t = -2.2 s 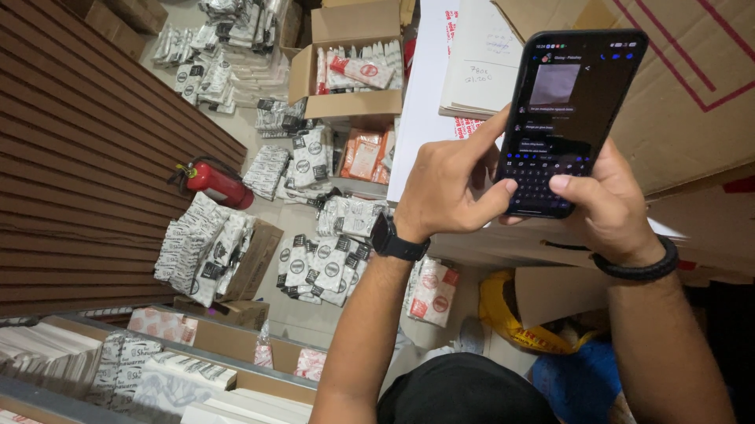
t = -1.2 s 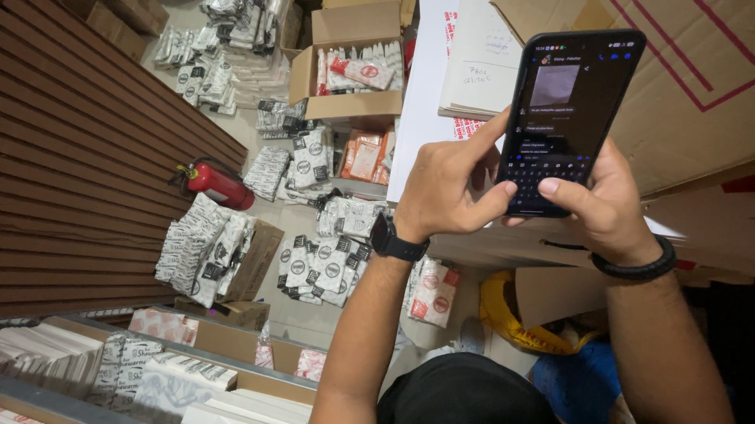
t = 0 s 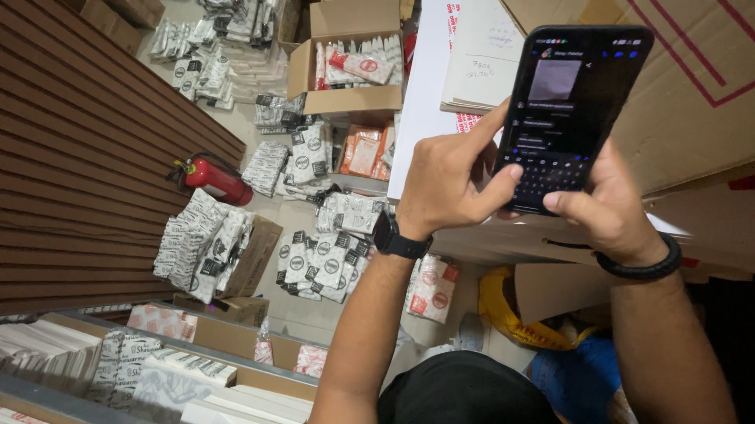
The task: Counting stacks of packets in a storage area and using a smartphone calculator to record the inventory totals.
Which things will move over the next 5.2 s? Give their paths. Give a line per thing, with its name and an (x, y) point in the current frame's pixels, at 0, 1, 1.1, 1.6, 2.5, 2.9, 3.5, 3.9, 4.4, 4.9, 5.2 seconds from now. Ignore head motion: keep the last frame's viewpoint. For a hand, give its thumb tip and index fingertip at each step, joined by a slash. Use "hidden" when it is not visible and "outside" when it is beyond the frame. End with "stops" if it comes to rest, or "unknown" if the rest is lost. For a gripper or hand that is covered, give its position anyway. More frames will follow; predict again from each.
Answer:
left hand: (514, 167)/(513, 99) (509, 180)/(519, 99) (508, 190)/(521, 93) (513, 193)/(521, 92) (516, 190)/(520, 93) (526, 190)/(517, 91) (518, 188)/(519, 93) (515, 183)/(518, 93) (511, 185)/(517, 93) (508, 179)/(516, 95) (506, 179)/(518, 95)
right hand: (549, 197)/(556, 123) (554, 196)/(565, 121) (559, 194)/(570, 119) (564, 192)/(568, 114) (535, 200)/(563, 121) (575, 192)/(561, 119) (533, 197)/(561, 119) (562, 209)/(560, 127) (565, 194)/(559, 114) (560, 201)/(559, 113) (540, 201)/(562, 122)

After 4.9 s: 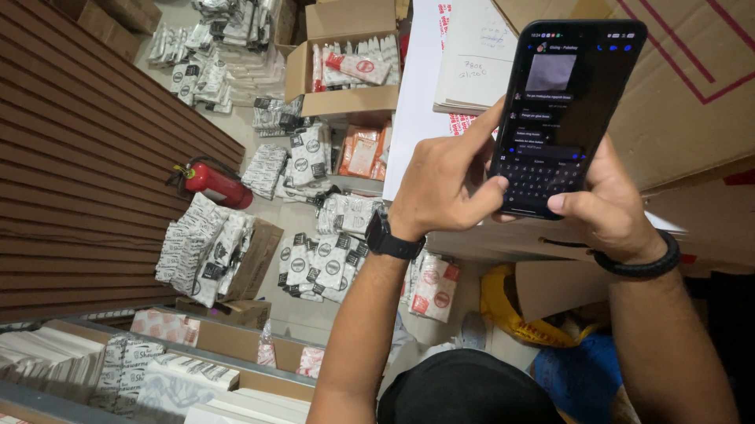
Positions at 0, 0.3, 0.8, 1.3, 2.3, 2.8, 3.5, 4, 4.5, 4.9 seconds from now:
right hand: (554, 201)/(551, 113) (535, 200)/(555, 122) (548, 191)/(555, 118) (530, 202)/(552, 125) (533, 189)/(553, 125) (548, 187)/(551, 122) (539, 188)/(552, 125) (541, 187)/(550, 120) (547, 188)/(552, 119) (573, 164)/(547, 113)

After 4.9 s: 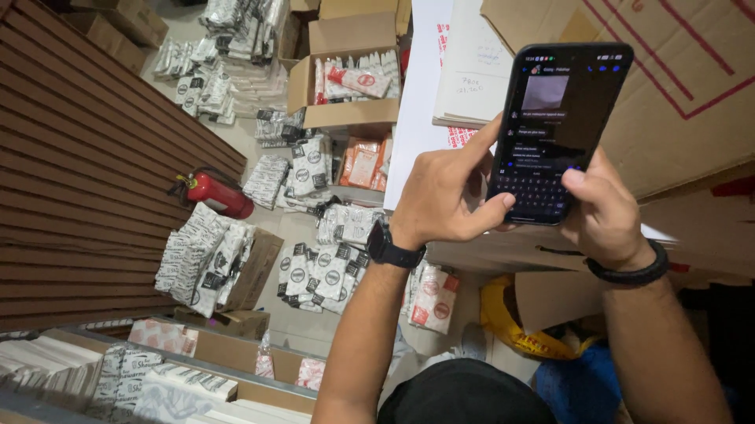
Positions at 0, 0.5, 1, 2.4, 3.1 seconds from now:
black smartphone: (554, 133) (555, 133) (553, 136) (548, 148) (550, 150)
left hand: (510, 193)/(506, 111) (508, 189)/(507, 110) (498, 181)/(505, 115) (485, 149)/(498, 127) (464, 123)/(455, 89)
right hand: (567, 174)/(541, 126) (566, 173)/(537, 130) (567, 180)/(548, 136) (557, 196)/(525, 137) (555, 199)/(531, 132)

